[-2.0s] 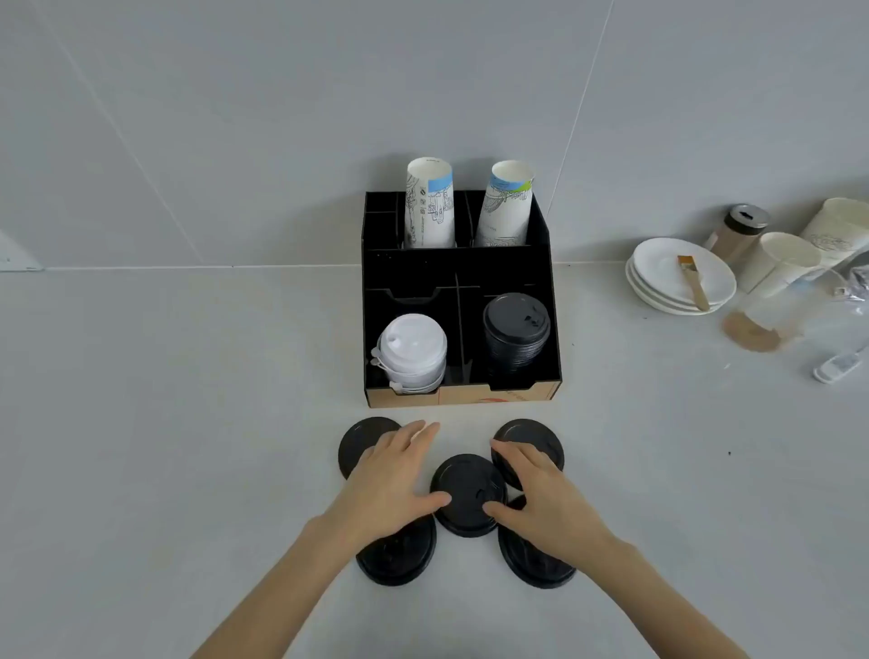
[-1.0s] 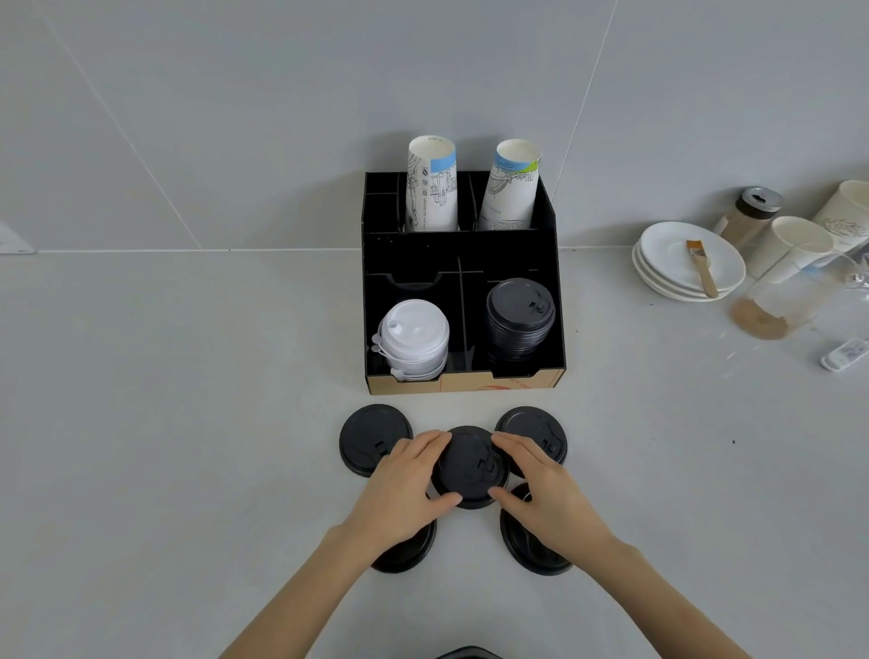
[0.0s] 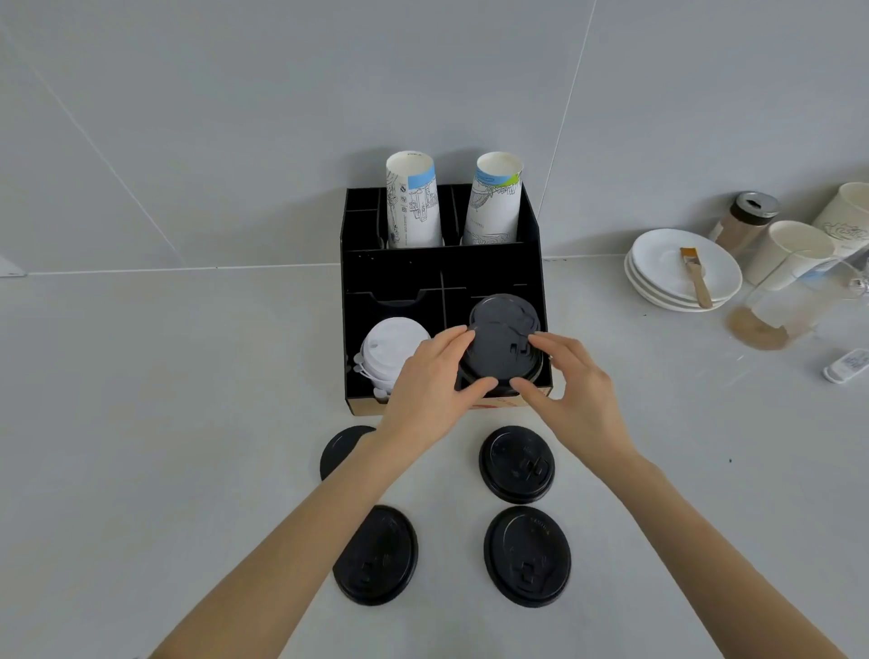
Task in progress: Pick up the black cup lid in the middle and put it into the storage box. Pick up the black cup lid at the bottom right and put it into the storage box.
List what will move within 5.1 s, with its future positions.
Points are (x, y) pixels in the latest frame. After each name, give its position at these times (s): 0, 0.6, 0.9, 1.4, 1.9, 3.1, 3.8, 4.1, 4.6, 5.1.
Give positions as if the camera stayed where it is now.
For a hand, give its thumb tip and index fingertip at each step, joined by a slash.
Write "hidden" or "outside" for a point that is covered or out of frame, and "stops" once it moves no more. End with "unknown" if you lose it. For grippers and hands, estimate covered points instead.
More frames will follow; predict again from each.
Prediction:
black cup lid: (501, 356) (507, 316) (504, 318) (505, 319) (505, 319) (505, 319) hidden hidden hidden hidden
black cup lid: (516, 463) (516, 463) (516, 463) (516, 463) (516, 463) (509, 409) (504, 318) stops
left hand: (495, 373)/(475, 319) (497, 331)/(486, 292) (493, 334)/(484, 294) (491, 355)/(486, 314) (504, 459)/(496, 405) (493, 427)/(481, 374) (496, 339)/(477, 296) (494, 332)/(477, 293) (498, 334)/(483, 295) (495, 357)/(479, 310)
right hand: (515, 377)/(528, 332) (515, 338)/(533, 307) (510, 341)/(530, 311) (526, 367)/(538, 324) (538, 465)/(546, 420) (526, 436)/(537, 384) (520, 341)/(533, 301) (517, 334)/(529, 296) (518, 339)/(532, 302) (527, 352)/(537, 308)

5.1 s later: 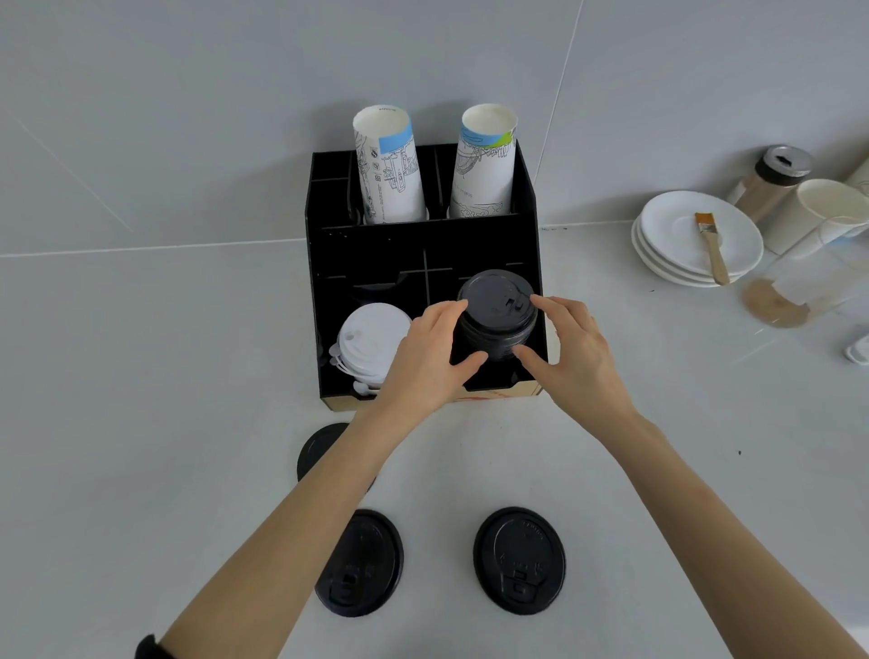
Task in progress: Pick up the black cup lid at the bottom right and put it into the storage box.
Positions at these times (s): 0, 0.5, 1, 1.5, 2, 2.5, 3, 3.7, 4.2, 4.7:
black cup lid: (519, 560) (519, 560) (519, 560) (500, 551) (472, 514) (469, 481) (487, 388) (499, 295) stops
left hand: (485, 351)/(467, 296) (496, 489)/(485, 423) (494, 595)/(495, 504) (486, 584)/(493, 496) (479, 548)/(455, 467) (467, 511)/(445, 436) (488, 417)/(458, 351) (497, 318)/(472, 264) (495, 321)/(473, 269) (475, 326)/(457, 274)
right hand: (520, 345)/(532, 294) (543, 480)/(546, 419) (535, 594)/(535, 518) (518, 562)/(506, 495) (492, 544)/(498, 484) (496, 511)/(500, 452) (508, 418)/(520, 356) (515, 319)/(529, 272) (512, 325)/(526, 279) (514, 323)/(523, 277)

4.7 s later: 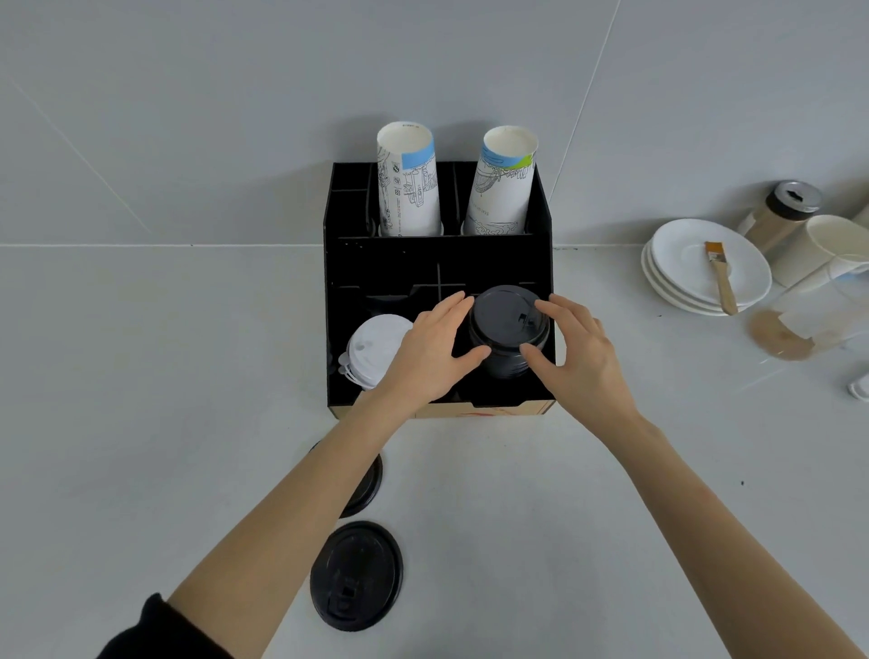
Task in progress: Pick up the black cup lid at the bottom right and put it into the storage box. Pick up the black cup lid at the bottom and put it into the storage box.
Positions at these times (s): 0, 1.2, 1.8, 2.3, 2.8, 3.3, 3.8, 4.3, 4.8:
black cup lid: (356, 575) (356, 575) (364, 567) (416, 534) (429, 532) (449, 494) (488, 406) (512, 320) (509, 317)
left hand: (487, 344)/(471, 291) (318, 596)/(325, 516) (354, 607)/(347, 511) (415, 558)/(385, 494) (418, 563)/(401, 493) (443, 522)/(412, 462) (478, 437)/(448, 383) (508, 346)/(472, 305) (505, 346)/(472, 311)
right hand: (526, 344)/(537, 298) (366, 606)/(360, 528) (389, 582)/(382, 517) (426, 559)/(438, 492) (433, 569)/(450, 492) (464, 526)/(474, 463) (507, 438)/(514, 379) (538, 342)/(534, 297) (529, 342)/(531, 299)

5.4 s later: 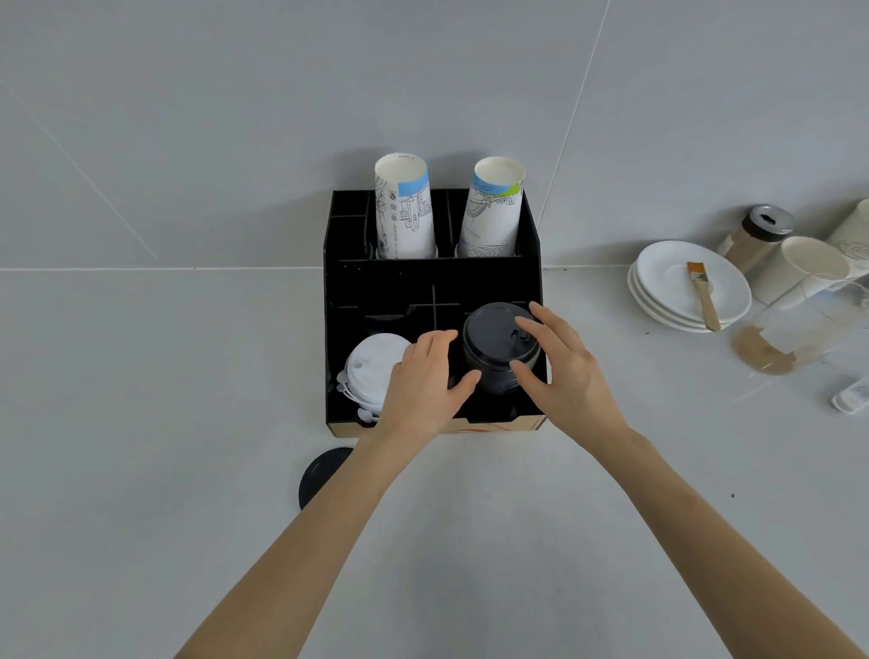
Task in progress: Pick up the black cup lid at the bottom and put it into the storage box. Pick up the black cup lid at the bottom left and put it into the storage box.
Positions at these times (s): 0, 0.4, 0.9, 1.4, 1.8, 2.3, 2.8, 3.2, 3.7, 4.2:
black cup lid: (333, 481) (333, 481) (333, 481) (334, 491) (337, 501) (352, 489) (403, 415) (472, 351) (502, 327) (505, 333)
left hand: (475, 369)/(454, 327) (399, 399)/(381, 355) (319, 471)/(305, 430) (321, 508)/(304, 456) (324, 533)/(305, 470) (343, 519)/(317, 461) (398, 449)/(366, 395) (463, 380)/(435, 331) (493, 351)/(468, 307) (494, 356)/(473, 317)
right hand: (514, 361)/(516, 317) (443, 406)/(442, 357) (372, 487)/(370, 437) (354, 517)/(360, 462) (340, 529)/(354, 461) (363, 515)/(368, 448) (422, 446)/(428, 380) (495, 378)/(500, 317) (525, 349)/(530, 291) (526, 354)/(530, 305)

